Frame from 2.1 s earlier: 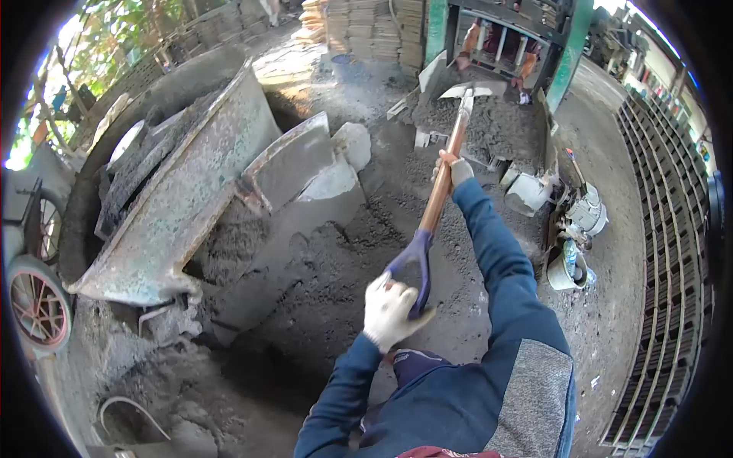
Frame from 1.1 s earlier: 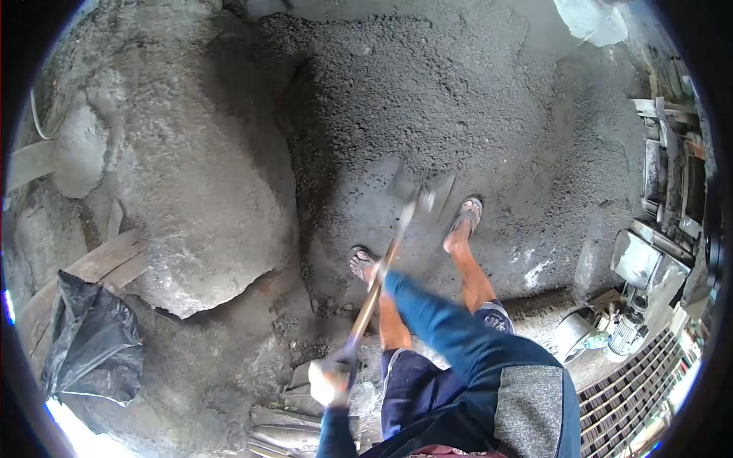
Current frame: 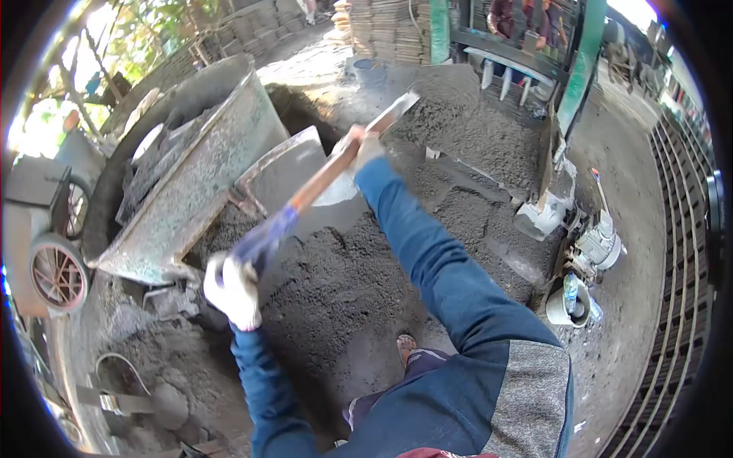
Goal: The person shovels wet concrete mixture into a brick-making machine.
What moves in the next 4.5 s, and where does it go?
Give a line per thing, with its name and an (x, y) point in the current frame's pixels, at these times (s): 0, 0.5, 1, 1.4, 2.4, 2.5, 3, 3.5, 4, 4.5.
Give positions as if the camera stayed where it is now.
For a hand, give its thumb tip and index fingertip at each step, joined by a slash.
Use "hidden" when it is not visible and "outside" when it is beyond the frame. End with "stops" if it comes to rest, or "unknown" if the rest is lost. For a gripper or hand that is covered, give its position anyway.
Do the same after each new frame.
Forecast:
shovel with wooden shaft and blue D-handle: (336, 167) (466, 190) (438, 352) (451, 334) (462, 222) (458, 204) (478, 210) (468, 323) (466, 327) (468, 257)
left hand: (236, 262)/(242, 268) (407, 312)/(404, 305) (313, 401)/(307, 402) (355, 351)/(364, 351) (466, 214)/(466, 216) (459, 196)/(459, 199) (480, 210)/(480, 216) (469, 329)/(465, 334) (462, 348)/(458, 354) (462, 277)/(454, 283)
right hand: (357, 132)/(361, 138) (458, 182)/(461, 188) (403, 364)/(406, 358) (466, 315)/(464, 317) (504, 283)/(514, 284) (487, 255)/(499, 256) (497, 248)/(508, 246) (470, 403)/(475, 405) (451, 386)/(448, 387) (448, 293)/(449, 294)

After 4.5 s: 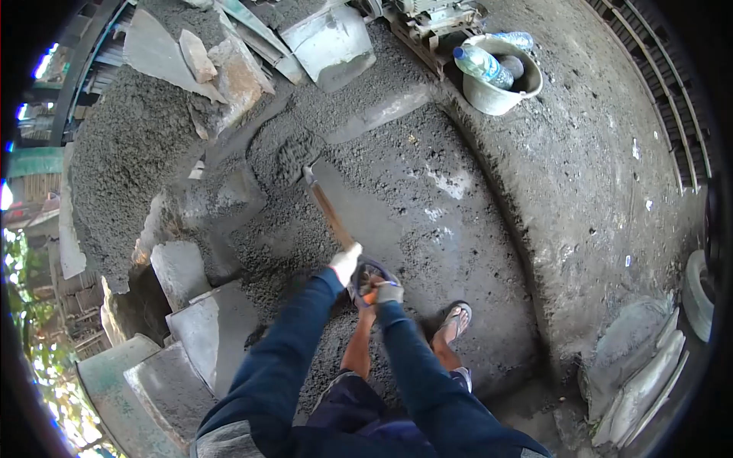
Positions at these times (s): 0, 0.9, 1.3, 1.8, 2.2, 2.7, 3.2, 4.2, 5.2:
shovel with wooden shaft and blue D-handle: (330, 215) (421, 331) (463, 393) outside hidden hidden (413, 342) (404, 174) (373, 211)
left hand: (356, 245)/(361, 258) (430, 314)/(427, 319) (484, 388)/(484, 395) unknown
right hand: (371, 274)/(374, 271) (479, 410)/(482, 409) (533, 449)/(534, 445) outside unknown

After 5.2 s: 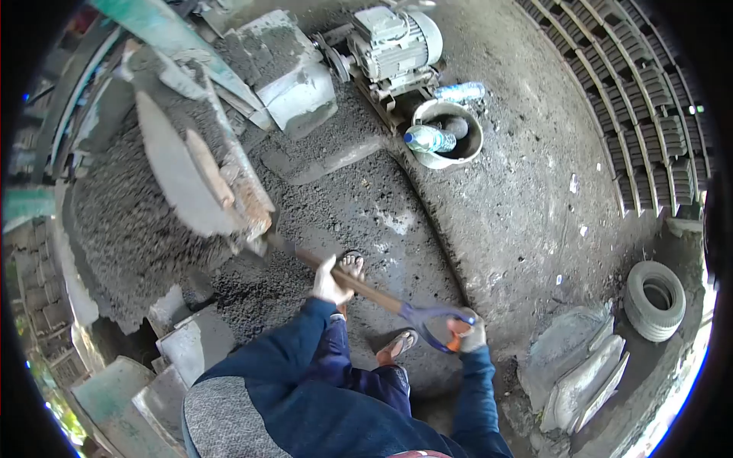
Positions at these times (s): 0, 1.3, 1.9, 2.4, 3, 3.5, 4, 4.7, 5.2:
shovel with wooden shaft and blue D-handle: (338, 276) (321, 408) (196, 363) (173, 388) (361, 412) (170, 351) outside (98, 445) (202, 380)
left hand: (332, 254)/(342, 265) outside (157, 346)/(163, 355) (120, 315)/(129, 324) (353, 447)/(351, 449) (131, 251)/(137, 255) outside (82, 325)/(91, 321) (149, 419)/(169, 425)
right hand: (449, 322)/(452, 319) (479, 414)/(481, 412) (399, 457)/outside outside (479, 450)/(477, 451) (335, 457)/(336, 448) unknown

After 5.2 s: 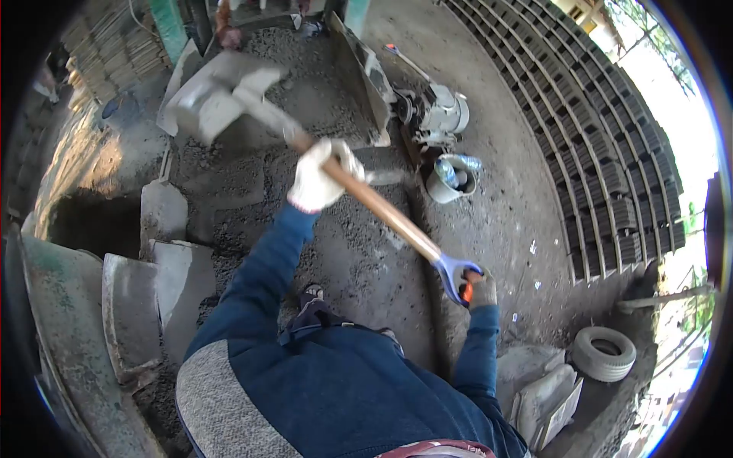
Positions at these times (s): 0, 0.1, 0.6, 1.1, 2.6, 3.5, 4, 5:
shovel with wooden shaft and blue D-handle: (340, 176) (355, 230) (402, 327) (393, 274) (358, 291) (389, 302) (341, 310) (300, 231)
left hand: (329, 141)/(339, 157) (355, 205)/(363, 218) (414, 337)/(414, 341) (399, 280)/(399, 284) (363, 289)/(362, 292) (423, 313)/(424, 315) (352, 317)/(351, 321) (309, 264)/(304, 271)
right hand: (470, 271)/(468, 268) (484, 301)/(482, 297) (457, 392)/(456, 395) (424, 326)/(426, 325) (392, 350)/(392, 352) (448, 386)/(447, 387) (375, 376)/(379, 376) (312, 282)/(309, 284)

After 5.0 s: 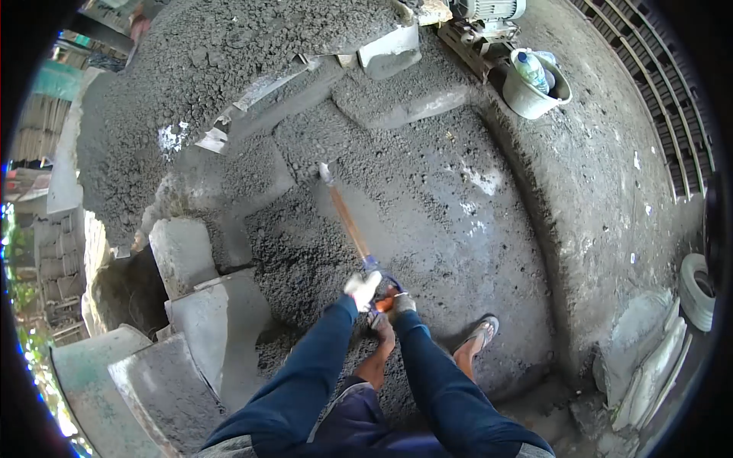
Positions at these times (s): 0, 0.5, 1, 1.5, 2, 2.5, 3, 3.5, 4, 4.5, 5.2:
shovel with wooden shaft and blue D-handle: (347, 220) (391, 283) (454, 368) (459, 372) (387, 320) (278, 168) (470, 256) (463, 252) (389, 182) (457, 255) (527, 359)
left hand: (373, 270)/(370, 277) (396, 273)/(400, 282) (468, 365)/(466, 365) (520, 397)/(516, 402) (402, 273)/(408, 283) (302, 148)/(316, 158) (495, 259)/(498, 271) (472, 259)/(471, 266) (375, 223)/(375, 236) (458, 252)/(459, 257) (529, 330)/(533, 338)
right hand: (386, 288)/(383, 291) (447, 375)/(444, 371) (510, 440)/(507, 441) (568, 415)/(566, 417) (568, 397)/(579, 385) (367, 201)/(365, 201) (572, 357)/(573, 351) (529, 336)/(526, 329) (435, 244)/(434, 242) (516, 331)/(514, 331) (605, 407)/(602, 406)

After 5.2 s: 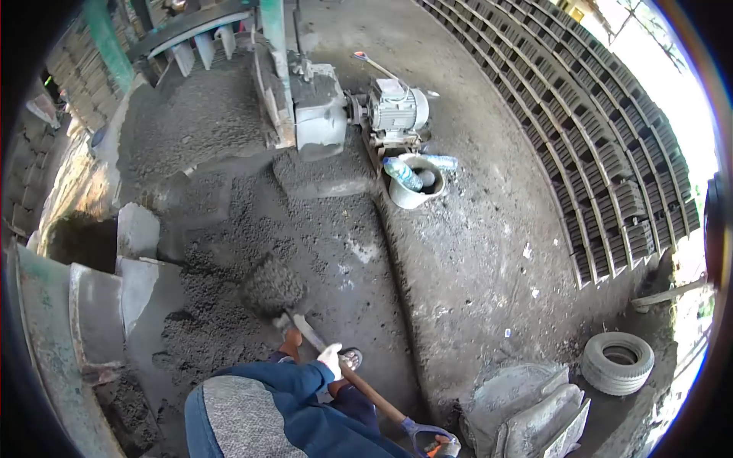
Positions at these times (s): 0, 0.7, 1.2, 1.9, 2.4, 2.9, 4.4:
shovel with wooden shaft and blue D-handle: (338, 363) (298, 338) (239, 264) (261, 254) (309, 348) (258, 307) (302, 406)
left hand: (339, 340)/(347, 350) (313, 343)/(312, 346) (243, 274)/(246, 281) (229, 313)/(229, 319) (322, 350)/(322, 352) (281, 321)/(286, 327) (284, 416)/(290, 410)
right hand: (432, 437)/(431, 436) (350, 424)/(355, 420) (236, 315)/(237, 315) (283, 310)/(280, 311) (358, 408)/(361, 408) (382, 390)/(385, 387) (276, 391)/(285, 388)

